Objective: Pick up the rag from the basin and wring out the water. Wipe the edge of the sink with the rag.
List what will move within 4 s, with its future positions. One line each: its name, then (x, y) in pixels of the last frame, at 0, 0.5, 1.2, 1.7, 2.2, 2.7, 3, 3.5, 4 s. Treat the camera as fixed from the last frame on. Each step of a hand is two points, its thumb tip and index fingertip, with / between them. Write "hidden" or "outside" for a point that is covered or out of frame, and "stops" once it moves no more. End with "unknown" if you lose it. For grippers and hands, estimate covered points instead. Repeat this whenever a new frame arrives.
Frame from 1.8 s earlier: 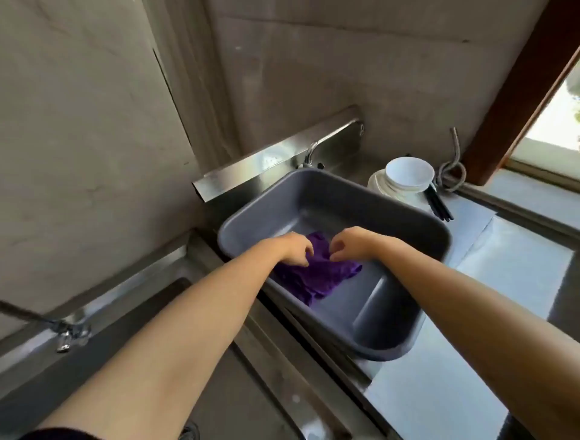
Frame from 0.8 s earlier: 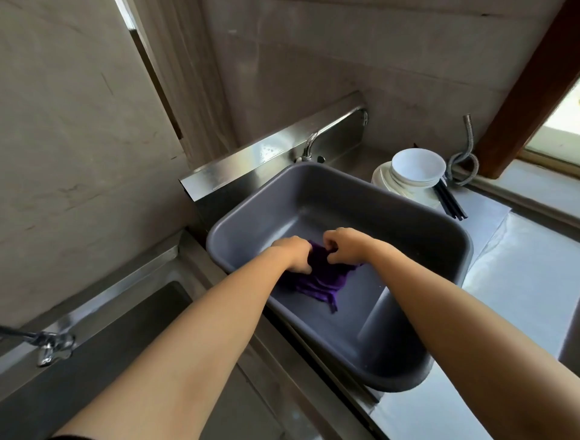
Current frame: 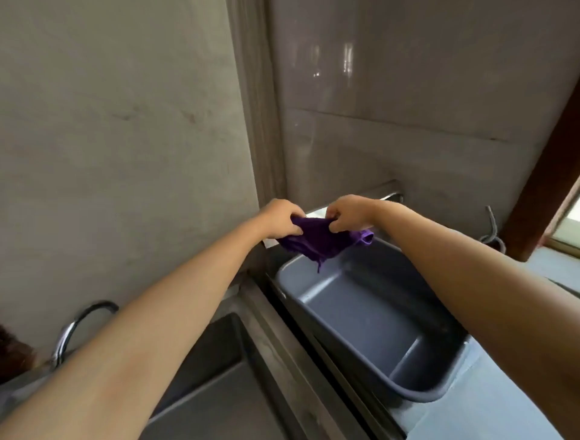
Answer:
purple rag: (319, 239) (158, 283) outside outside outside (17, 425) (23, 429) (84, 386) (57, 398)
left hand: (302, 232)/(307, 224) (127, 288)/(131, 269) outside outside outside outside outside outside outside
right hand: (330, 227)/(328, 228) (176, 257)/(165, 260) outside outside outside (7, 430)/(15, 406) (19, 433)/(17, 419) (86, 374)/(92, 361) (47, 400)/(54, 380)

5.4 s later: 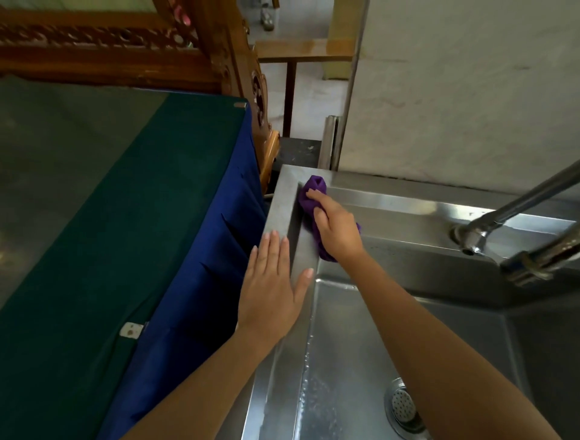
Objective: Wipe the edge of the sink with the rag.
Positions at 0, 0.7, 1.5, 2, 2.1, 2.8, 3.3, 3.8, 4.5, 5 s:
purple rag: (315, 209) (303, 204) (281, 286) (253, 417) outside outside outside outside outside outside
left hand: (306, 268)/(282, 232) (308, 268)/(282, 233) (283, 371)/(260, 319) outside outside outside outside outside outside outside
right hand: (319, 208)/(309, 189) (301, 183)/(302, 163) (277, 274)/(263, 262) (251, 409)/(230, 388) (245, 437)/(222, 416) outside outside outside outside outside

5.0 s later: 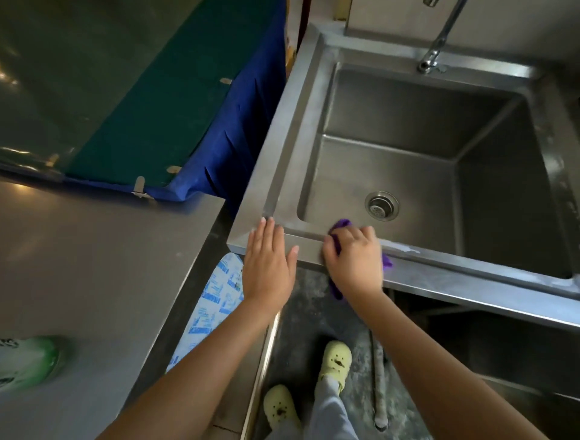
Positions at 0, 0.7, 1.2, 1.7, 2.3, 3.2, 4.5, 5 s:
purple rag: (344, 254) (388, 263) (386, 260) (428, 277) (329, 251) (306, 180) (399, 253) (446, 282)
left hand: (294, 243)/(277, 227) (306, 237)/(296, 231) (304, 236)/(295, 233) (303, 239)/(294, 231) (281, 230)/(260, 209) (275, 231)/(254, 212) (354, 257)/(341, 242) (359, 261)/(347, 245)
right hand: (330, 237)/(333, 244) (386, 250)/(385, 256) (375, 240)/(374, 251) (425, 249)/(420, 259) (315, 234)/(309, 232) (294, 160)/(296, 169) (374, 242)/(374, 254) (403, 252)/(400, 269)

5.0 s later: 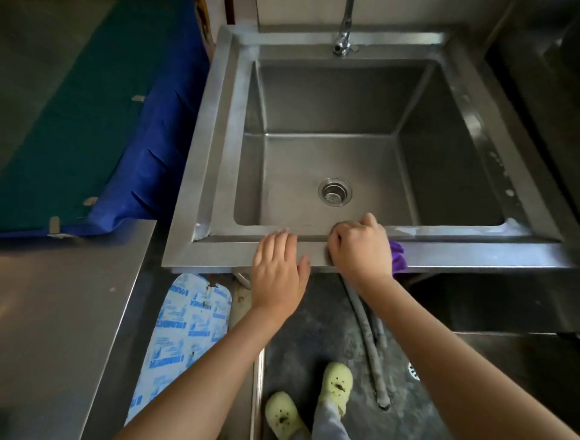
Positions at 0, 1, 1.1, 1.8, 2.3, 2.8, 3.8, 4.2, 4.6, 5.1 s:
purple rag: (385, 254) (468, 251) (481, 252) (539, 249) (460, 248) (458, 243) (521, 237) (523, 231) (559, 189) (576, 175)
left hand: (302, 253)/(290, 239) (366, 253)/(352, 236) (390, 253)/(373, 236) (434, 245)/(416, 236) (409, 239)/(383, 227) (400, 239)/(381, 228) (402, 241)/(381, 230) (478, 213)/(467, 201) (570, 175)/(566, 167) (540, 177)/(537, 137)
right hand: (340, 235)/(342, 252) (430, 224)/(430, 238) (443, 226)/(443, 238) (516, 225)/(510, 236) (458, 226)/(453, 213) (453, 224)/(448, 223) (516, 229)/(526, 233) (530, 206)/(523, 208) outside outside

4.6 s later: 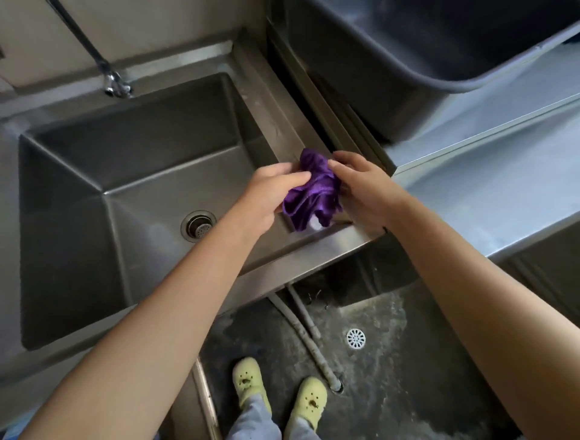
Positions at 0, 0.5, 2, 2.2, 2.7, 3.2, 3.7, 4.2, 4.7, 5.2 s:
purple rag: (313, 191) (313, 178) (308, 158) (300, 146) (285, 119) (267, 94) (254, 74) (243, 61) (227, 45) (199, 53)
left hand: (309, 180)/(310, 169) (292, 187)/(279, 149) (298, 178)/(304, 162) (291, 166)/(296, 151) (275, 138)/(282, 123) (258, 110)/(266, 96) (248, 93)/(254, 78) (238, 78)/(241, 62) (227, 60)/(228, 49) (180, 89)/(163, 78)
right hand: (328, 161)/(325, 157) (313, 153)/(313, 142) (322, 200)/(334, 173) (314, 182)/(325, 156) (294, 141)/(302, 120) (277, 116)/(285, 94) (259, 90)/(264, 67) (251, 76)/(255, 56) (228, 67)/(232, 41) (193, 74)/(200, 54)

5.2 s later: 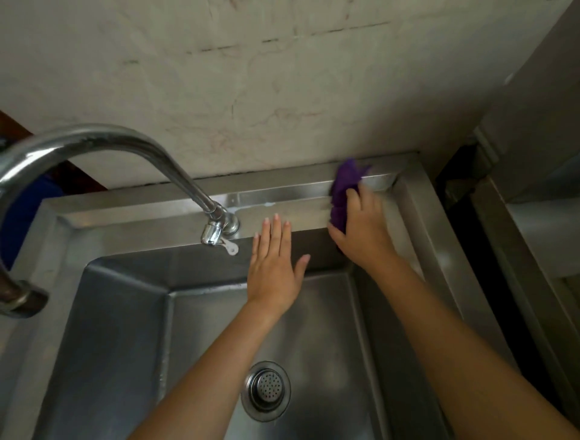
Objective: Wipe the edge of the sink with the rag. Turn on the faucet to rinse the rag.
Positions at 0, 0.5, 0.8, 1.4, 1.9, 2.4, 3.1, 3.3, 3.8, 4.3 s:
purple rag: (346, 192) (365, 197) (354, 200) (263, 187) (251, 223) (256, 215) (246, 218) (274, 210) (334, 212) (207, 297)
left hand: (307, 252)/(284, 217) (306, 255)/(283, 216) (294, 263)/(286, 233) (211, 176)/(212, 173) (201, 174)/(207, 188) (200, 173)/(210, 183) (204, 174)/(209, 186) (203, 174)/(210, 185) (208, 193)/(205, 176) (172, 296)/(207, 303)
right hand: (328, 222)/(346, 192) (364, 218)/(368, 202) (356, 217)/(357, 198) (271, 189)/(258, 176) (229, 212)/(215, 214) (248, 207)/(230, 201) (239, 221)/(232, 208) (280, 218)/(275, 203) (334, 224)/(340, 212) (220, 275)/(210, 276)

